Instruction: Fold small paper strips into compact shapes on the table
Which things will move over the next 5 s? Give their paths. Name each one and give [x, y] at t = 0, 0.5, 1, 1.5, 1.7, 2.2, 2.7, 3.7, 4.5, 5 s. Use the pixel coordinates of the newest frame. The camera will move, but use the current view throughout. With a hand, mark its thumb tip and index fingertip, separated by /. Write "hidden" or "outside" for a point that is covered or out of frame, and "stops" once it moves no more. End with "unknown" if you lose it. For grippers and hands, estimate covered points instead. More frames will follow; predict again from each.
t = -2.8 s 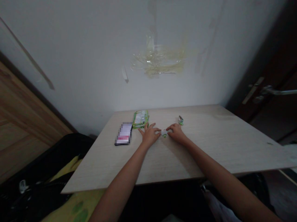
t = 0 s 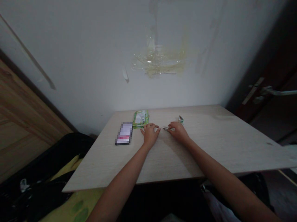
left hand: [160, 129]/[159, 128] [162, 131]/[161, 129] [162, 133]/[161, 128] [164, 134]/[161, 129] [162, 133]/[162, 130] [162, 133]/[161, 130] [162, 131]/[162, 132] stops

